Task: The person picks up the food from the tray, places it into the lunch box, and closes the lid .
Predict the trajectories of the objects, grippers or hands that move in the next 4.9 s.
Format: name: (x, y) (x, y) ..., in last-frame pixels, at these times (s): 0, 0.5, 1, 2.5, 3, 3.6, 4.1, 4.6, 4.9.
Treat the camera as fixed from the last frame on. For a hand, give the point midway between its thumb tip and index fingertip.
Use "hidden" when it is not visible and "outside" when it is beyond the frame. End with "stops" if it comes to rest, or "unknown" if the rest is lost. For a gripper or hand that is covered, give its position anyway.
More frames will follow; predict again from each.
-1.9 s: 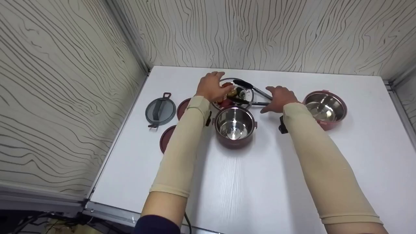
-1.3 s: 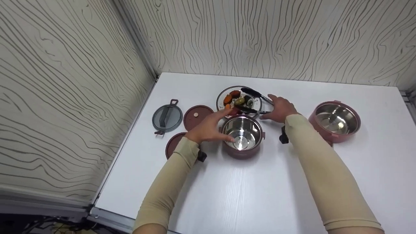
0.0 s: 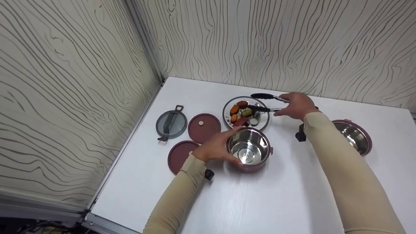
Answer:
right hand: (282, 112) (277, 108) (274, 108) (280, 108) stops

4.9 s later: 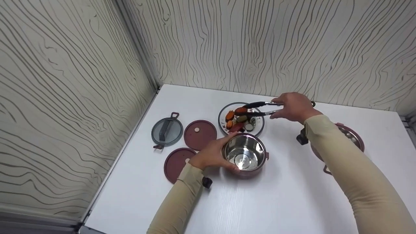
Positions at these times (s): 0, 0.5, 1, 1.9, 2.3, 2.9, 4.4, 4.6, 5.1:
metal tongs with black tips: (268, 108) (269, 108) (269, 108) (270, 109) (271, 110) (272, 111) (274, 116) (274, 117) (275, 119)
reddish-brown chicken wing: (241, 110) (241, 111) (241, 111) (240, 112) (241, 113) (241, 114) (242, 120) (242, 121) (242, 124)
right hand: (277, 116) (278, 116) (278, 116) (278, 116) (280, 117) (280, 119) (282, 123) stops

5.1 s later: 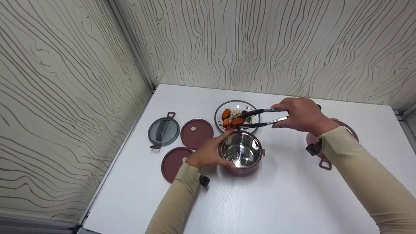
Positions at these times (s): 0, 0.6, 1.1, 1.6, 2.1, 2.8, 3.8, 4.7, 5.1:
metal tongs with black tips: (270, 116) (271, 119) (272, 121) (273, 123) (273, 125) (274, 128) (273, 132) (272, 135) (271, 136)
reddish-brown chicken wing: (238, 122) (238, 124) (238, 126) (240, 129) (240, 131) (240, 134) (241, 139) (240, 143) (240, 144)
right hand: (277, 123) (277, 126) (278, 128) (280, 130) (280, 131) (280, 135) (281, 140) (279, 142) (278, 143)

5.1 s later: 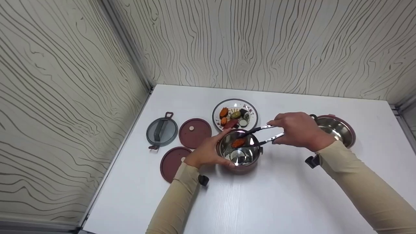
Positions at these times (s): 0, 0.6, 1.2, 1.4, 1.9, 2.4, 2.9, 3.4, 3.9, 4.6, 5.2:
metal tongs with black tips: (268, 133) (266, 134) (265, 134) (263, 135) (261, 136) (259, 136) (257, 136) (256, 136) (255, 136) (256, 136) (260, 135)
reddish-brown chicken wing: (239, 142) (236, 144) (235, 146) (235, 147) (232, 149) (231, 151) (230, 151) (231, 152) (231, 152) (232, 151) (234, 148)
right hand: (276, 140) (272, 140) (271, 141) (271, 142) (267, 143) (264, 144) (261, 144) (262, 142) (261, 140) (261, 143) (266, 142)

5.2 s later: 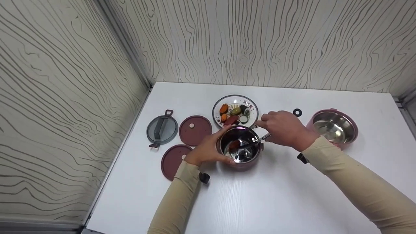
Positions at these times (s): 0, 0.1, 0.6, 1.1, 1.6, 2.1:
metal tongs with black tips: (261, 131) (262, 131) (270, 122) (270, 113) (265, 111) (258, 106)
right hand: (267, 138) (268, 138) (278, 128) (276, 120) (272, 117) (264, 112)

